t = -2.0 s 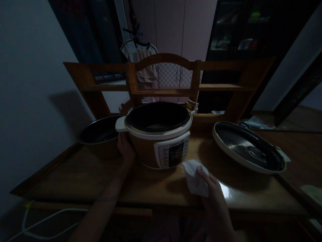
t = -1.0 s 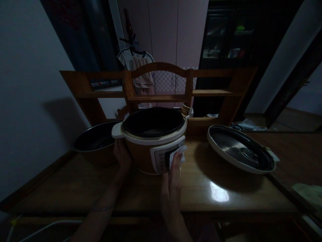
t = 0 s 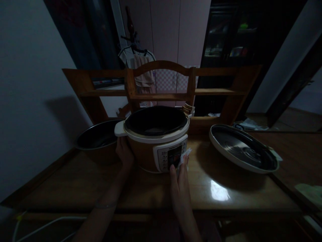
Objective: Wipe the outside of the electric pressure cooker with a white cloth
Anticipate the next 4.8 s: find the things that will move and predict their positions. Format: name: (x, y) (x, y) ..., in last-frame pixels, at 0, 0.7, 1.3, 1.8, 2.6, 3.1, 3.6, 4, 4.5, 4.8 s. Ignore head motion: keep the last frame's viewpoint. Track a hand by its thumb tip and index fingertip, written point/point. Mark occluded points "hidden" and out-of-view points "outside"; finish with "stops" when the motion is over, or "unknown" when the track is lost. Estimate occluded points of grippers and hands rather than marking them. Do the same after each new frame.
white cloth: (183, 159) (175, 164) (177, 159) (194, 161) (170, 154) (168, 159) (168, 166) (171, 168) (177, 168) (188, 170)
right hand: (173, 166)/(186, 155) (159, 177)/(176, 164) (167, 166)/(185, 155) (176, 168)/(197, 157) (161, 170)/(170, 153) (165, 179)/(160, 161) (171, 182)/(161, 169) (175, 186)/(164, 174) (181, 189)/(170, 175) (196, 178)/(191, 161)

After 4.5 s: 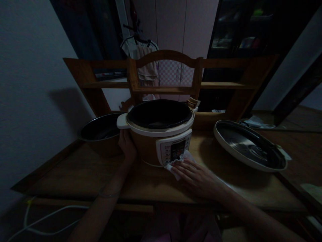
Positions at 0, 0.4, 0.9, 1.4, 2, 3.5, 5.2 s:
white cloth: (180, 163) (191, 165) (197, 175) (198, 185) (193, 145) (184, 147) (187, 159)
right hand: (183, 183)/(172, 169) (199, 173)/(194, 157) (205, 176)/(201, 175) (208, 175)/(198, 172) (187, 150)/(188, 143) (176, 154)/(183, 141) (175, 175)/(179, 160)

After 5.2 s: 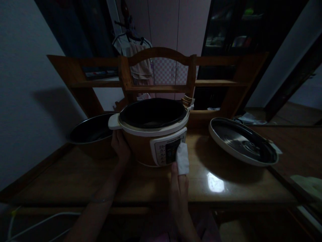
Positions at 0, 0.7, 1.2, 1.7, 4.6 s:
white cloth: (182, 158) (165, 170) (171, 167) (177, 164) (172, 199)
right hand: (171, 175)/(174, 159) (155, 198)/(154, 182) unknown

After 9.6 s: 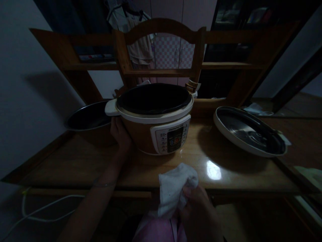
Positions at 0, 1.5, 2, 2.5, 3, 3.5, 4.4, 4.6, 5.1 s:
white cloth: hidden (211, 144) (186, 142) (192, 148) (192, 144) (190, 144) (192, 146) (192, 146) (193, 151)

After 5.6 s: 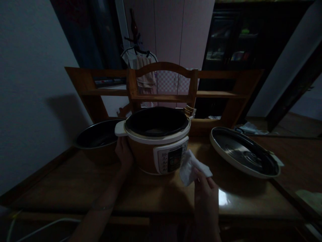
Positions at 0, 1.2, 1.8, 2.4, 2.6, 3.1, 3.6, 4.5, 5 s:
white cloth: (193, 168) (187, 158) (188, 159) (189, 161) (188, 162) (196, 159) (197, 159) (197, 163) (166, 163)
right hand: (198, 169)/(192, 170) (177, 162)/(182, 152) (180, 164)/(183, 154) (181, 173)/(179, 163) (181, 171)/(180, 163) (193, 163)/(193, 157) (194, 163)/(190, 160) (185, 168)/(187, 157) (156, 182)/(161, 159)

